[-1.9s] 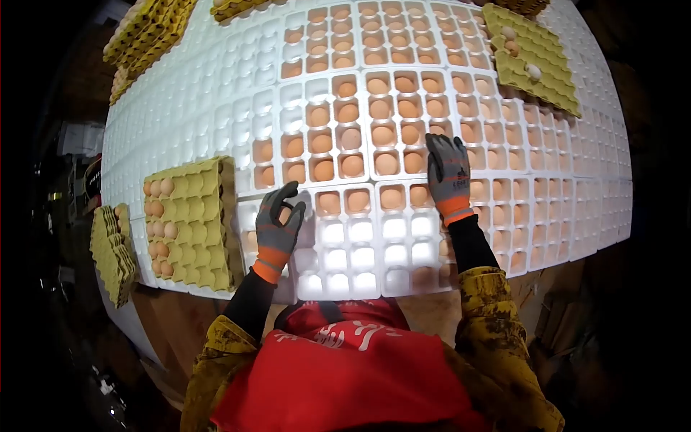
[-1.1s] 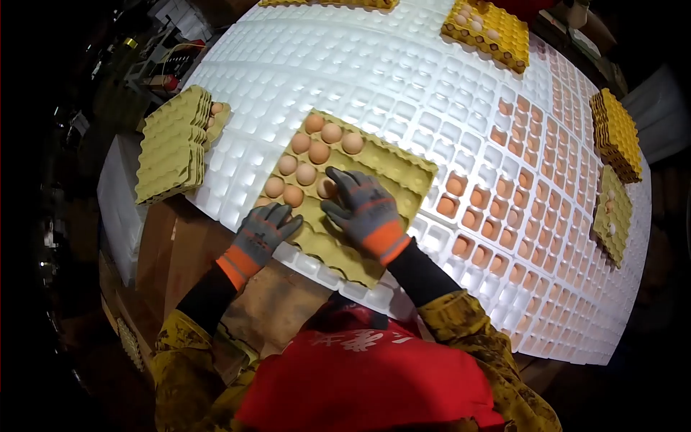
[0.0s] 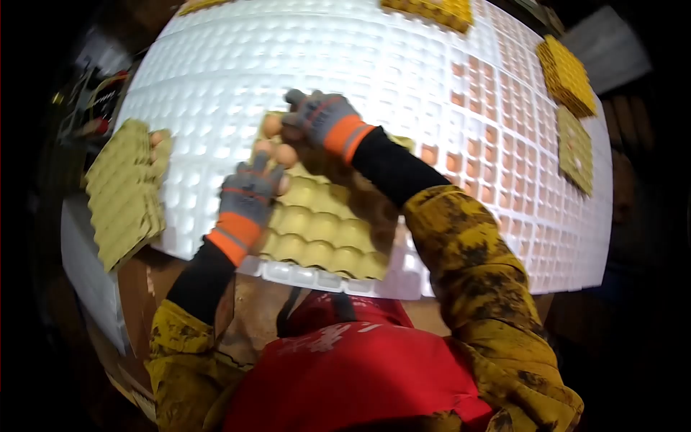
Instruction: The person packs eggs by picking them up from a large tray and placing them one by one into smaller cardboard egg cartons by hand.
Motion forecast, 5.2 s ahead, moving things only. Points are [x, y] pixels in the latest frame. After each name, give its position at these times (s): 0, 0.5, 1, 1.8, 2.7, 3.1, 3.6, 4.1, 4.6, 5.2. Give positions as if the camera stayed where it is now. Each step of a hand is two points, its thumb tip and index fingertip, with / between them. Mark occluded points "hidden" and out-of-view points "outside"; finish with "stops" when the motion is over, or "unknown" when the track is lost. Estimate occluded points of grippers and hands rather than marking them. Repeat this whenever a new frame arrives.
handful of brown eggs: [296, 125] [502, 249] [497, 247] hidden hidden hidden [465, 238] stops
handful of brown eggs: [279, 184] [458, 250] [455, 236] hidden hidden hidden [443, 237] stops
handful of brown eggs: [273, 141] [273, 141] [273, 141] [273, 141] [286, 107] [265, 140] [486, 265] [476, 271] [503, 272] hidden
handful of brown eggs: [249, 207] [249, 207] [249, 207] [249, 207] [240, 208] [221, 183] [344, 226] [426, 257] [447, 257] [439, 260]
left hand: [266, 199]/[279, 168] [453, 267]/[462, 242] [457, 247]/[465, 230] [263, 235]/[227, 219] [236, 210]/[226, 202] [233, 186]/[225, 157] [362, 244]/[369, 214] [442, 266]/[449, 248] [472, 260]/[472, 240] [319, 226]/[287, 201]
right hand: [296, 134]/[289, 123] [500, 257]/[513, 243] [506, 251]/[511, 236] [374, 193]/[376, 160] [272, 109]/[264, 97] [266, 153]/[254, 127] [484, 274]/[495, 258] [480, 273]/[487, 256] [508, 282]/[515, 263] [500, 267]/[510, 251]

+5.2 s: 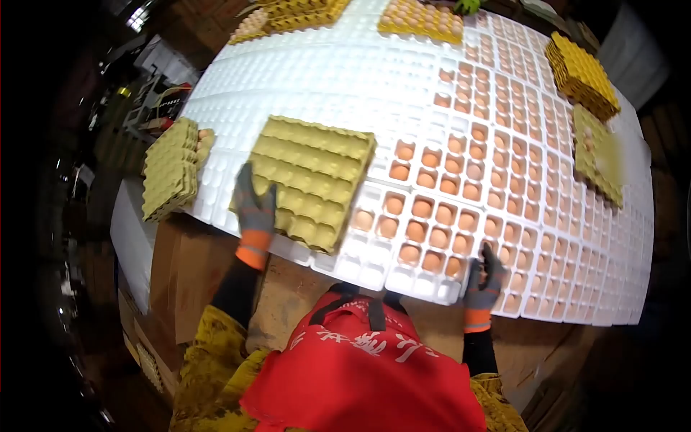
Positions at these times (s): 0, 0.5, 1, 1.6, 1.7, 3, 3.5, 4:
yellow-green cardboard egg tray: [304, 180] [217, 132] [178, 172] [174, 167] [172, 166] stops
handful of brown eggs: hidden hidden hidden [243, 207] [243, 207] [348, 218] [370, 256] [440, 298]
handful of brown eggs: hidden hidden hidden hidden hidden [267, 187] [296, 189] [398, 278]
left hand: [272, 185]/[250, 163] [152, 202]/[145, 188] [154, 222]/[152, 211] [166, 201]/[160, 179] [160, 195]/[155, 178] [267, 184]/[286, 171] [295, 203]/[299, 182] [395, 292]/[399, 276]
right hand: [471, 265]/[484, 246] [245, 151]/[252, 123] [158, 126]/[155, 125] [209, 197]/[211, 178] [229, 208]/[230, 187] [337, 223]/[341, 207] [355, 260]/[375, 243] [431, 304]/[450, 289]

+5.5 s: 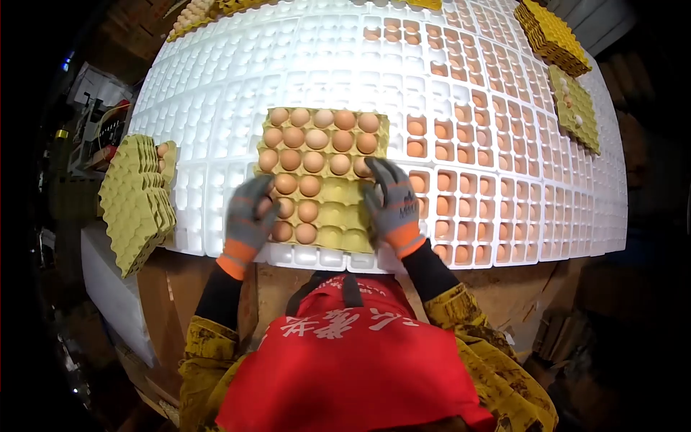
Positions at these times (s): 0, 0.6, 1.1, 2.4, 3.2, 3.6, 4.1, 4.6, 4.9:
handful of brown eggs: [352, 165] [343, 163] [377, 145] [437, 104] hidden hidden hidden hidden hidden
handful of brown eggs: [294, 232] [282, 215] [293, 198] [340, 98] stops
handful of brown eggs: [352, 125] [352, 125] [352, 125] [352, 125] [401, 131] [380, 112] [419, 74] [386, 43] [392, 47]
handful of pale brown eggs: [318, 134] [318, 134] [318, 134] [318, 134] [307, 130] [318, 121] [331, 65] [350, 32] [365, 43]
left hand: [277, 208]/[270, 178] [275, 204]/[285, 204] [295, 207]/[295, 188] [341, 91]/[353, 80] [302, 128]/[307, 112] [319, 135]/[325, 115] [334, 63]/[331, 50] [355, 35]/[350, 21] [367, 47]/[366, 33]
right hand: [366, 189]/[372, 160] [338, 178]/[341, 152] [369, 156]/[382, 134] [436, 95]/[433, 80] [390, 127]/[389, 109] [373, 114]/[375, 94] [411, 71]/[422, 64] [382, 44]/[395, 36] [389, 48]/[402, 37]

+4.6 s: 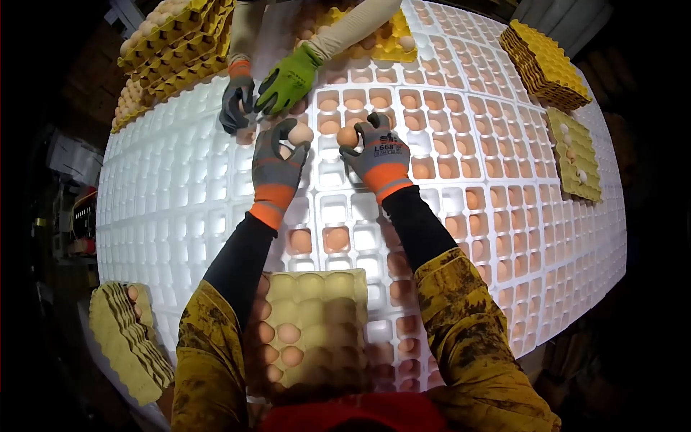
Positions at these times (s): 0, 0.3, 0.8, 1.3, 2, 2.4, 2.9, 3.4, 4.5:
handful of brown eggs: [350, 137] [359, 138] [389, 141] [393, 144] hidden hidden hidden hidden hidden
handful of pale brown eggs: [297, 138] [322, 142] [297, 152] stops
handful of brown eggs: [292, 355] [292, 355] [292, 355] [292, 355] [290, 356] [291, 330] [260, 323] [389, 236] [428, 205]
handful of brown eggs: [275, 376] [275, 376] [275, 376] [275, 376] [273, 373] [255, 387] [259, 359] [258, 318] [363, 205]
left hand: [304, 146]/[293, 125] [325, 153]/[321, 130] [277, 159]/[275, 139] [202, 310]/[197, 291] [278, 406]/[276, 393] [244, 404]/[244, 390] [257, 388]/[262, 376] [268, 353]/[252, 324] [360, 217]/[358, 198]
right hand: [343, 150]/[360, 131] [354, 150]/[370, 127] [401, 125]/[400, 110] [385, 145]/[387, 134] [286, 374]/[278, 354] [285, 352]/[281, 327] [262, 351]/[248, 342] [383, 256]/[392, 228] [421, 199]/[423, 179]

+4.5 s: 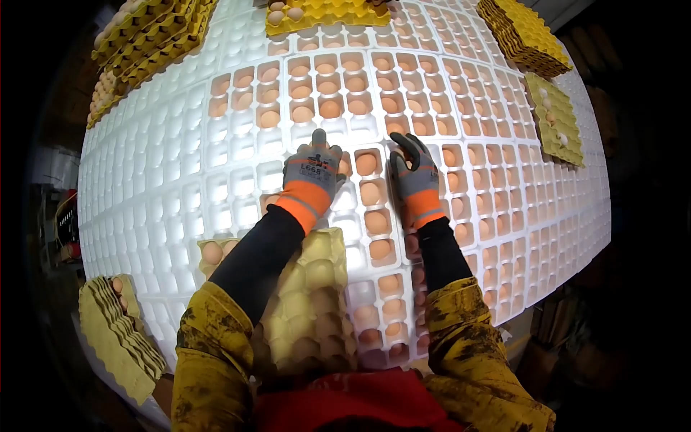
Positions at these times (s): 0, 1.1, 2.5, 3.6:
handful of brown eggs: [337, 165] [303, 173] stops
handful of brown eggs: hidden [231, 283] [284, 177] [320, 168]
handful of brown eggs: hidden [237, 373] [205, 337] [203, 160]
left hand: [334, 176]/[331, 158] [252, 392]/[245, 374] [223, 355]/[204, 329] [192, 169]/[188, 149]
right hand: [396, 155]/[396, 135] [234, 306]/[220, 284] [278, 198]/[281, 162] [341, 134]/[338, 107]

